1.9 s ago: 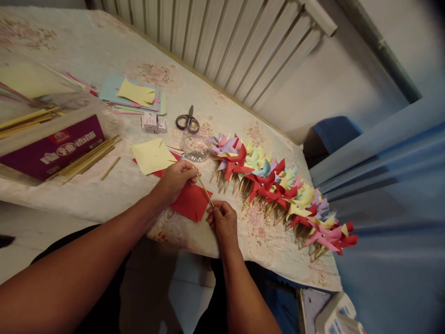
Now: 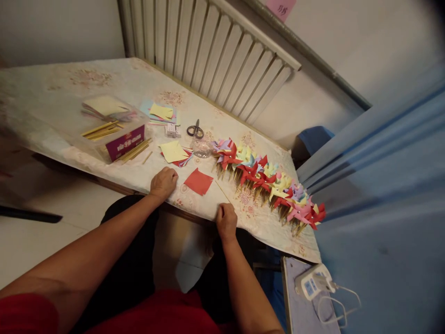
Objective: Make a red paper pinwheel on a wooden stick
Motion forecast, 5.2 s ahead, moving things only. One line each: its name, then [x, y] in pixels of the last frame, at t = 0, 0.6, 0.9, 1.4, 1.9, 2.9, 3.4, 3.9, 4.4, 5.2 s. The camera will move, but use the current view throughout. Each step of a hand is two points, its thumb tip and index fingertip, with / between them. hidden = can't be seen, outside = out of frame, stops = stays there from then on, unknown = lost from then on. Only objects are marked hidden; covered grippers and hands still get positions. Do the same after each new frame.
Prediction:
red paper square: [199, 182] [201, 183] [200, 182] [200, 163] [210, 167] [207, 177] [204, 166] [207, 167] [210, 168] [211, 171]
thin wooden stick: [223, 193] [222, 183] stops
left hand: [176, 176]/[177, 179] [194, 174]/[191, 176] [191, 174]/[190, 176] [193, 163]/[190, 165] [203, 173]/[201, 171] [209, 175]/[211, 174] [205, 164]/[204, 163] [206, 170]/[206, 168] [209, 172]/[209, 172] [212, 174]/[208, 176]
right hand: [222, 208]/[218, 207] [209, 196]/[207, 191] [212, 194]/[209, 187] [209, 190]/[210, 186] [215, 172]/[214, 169] [215, 177]/[214, 175] [205, 182]/[203, 176] [209, 181]/[206, 177] [212, 177]/[211, 180] [213, 180]/[213, 182]

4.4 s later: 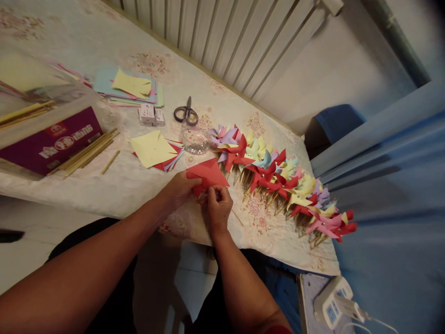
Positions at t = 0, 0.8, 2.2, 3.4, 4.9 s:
red paper square: [208, 175] [209, 178] [209, 181] [225, 180] [204, 172]
left hand: [207, 183]/[207, 182] [211, 185]/[205, 187] [208, 184]/[206, 182] [217, 189]/[217, 184] [204, 174]/[200, 178]
right hand: [211, 188]/[209, 192] [212, 189]/[212, 192] [226, 183]/[221, 186] [225, 182]/[228, 175] [216, 190]/[211, 183]

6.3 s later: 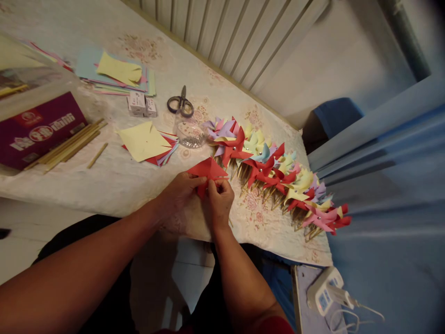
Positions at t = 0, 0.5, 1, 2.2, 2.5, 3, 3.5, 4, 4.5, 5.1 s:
red paper square: [208, 173] [208, 174] [205, 177] [220, 176] [218, 177] [213, 177] [198, 169] [199, 170] [201, 171] [206, 173]
left hand: [208, 181]/[204, 185] [210, 181]/[207, 185] [205, 180]/[204, 180] [207, 177]/[210, 176] [215, 184]/[214, 185] [214, 180]/[215, 182] [199, 168]/[195, 171] [200, 172]/[197, 176] [200, 172]/[194, 176] [205, 180]/[202, 183]
right hand: [211, 180]/[211, 189] [212, 181]/[212, 190] [230, 176]/[230, 173] [218, 178]/[218, 176] [218, 179]/[217, 177] [213, 179]/[213, 178] [215, 184]/[215, 180] [209, 188]/[201, 181] [212, 190]/[200, 180] [209, 182]/[208, 189]

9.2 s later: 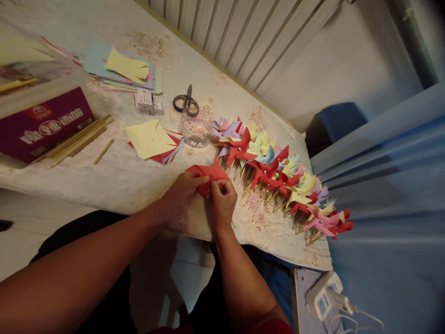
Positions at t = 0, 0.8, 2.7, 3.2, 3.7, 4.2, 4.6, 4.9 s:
red paper square: [209, 175] [210, 176] [210, 187] [213, 190] stops
right hand: [214, 181]/[213, 187] [213, 181]/[214, 189] [214, 188]/[212, 184] [210, 191]/[211, 191] [211, 193]/[213, 193] [211, 193]/[213, 193] [211, 194]/[213, 196] [211, 195]/[213, 197]

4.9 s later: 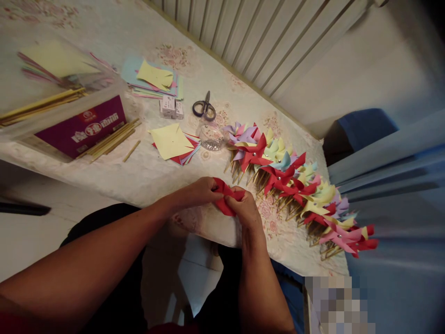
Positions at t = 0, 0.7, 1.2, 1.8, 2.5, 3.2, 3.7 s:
red paper square: [227, 195] [232, 183] [233, 184] [229, 184] [219, 175] [222, 176] [223, 179]
left hand: [223, 197]/[222, 200] [231, 185]/[233, 185] [233, 188]/[234, 186] [231, 185]/[233, 181] [220, 174]/[217, 176] [225, 182]/[220, 185] [225, 185]/[219, 189]
right hand: [225, 197]/[227, 199] [234, 184]/[234, 184] [234, 183]/[233, 185] [230, 183]/[230, 184] [232, 191]/[227, 183] [228, 184]/[227, 190] [229, 184]/[231, 191]

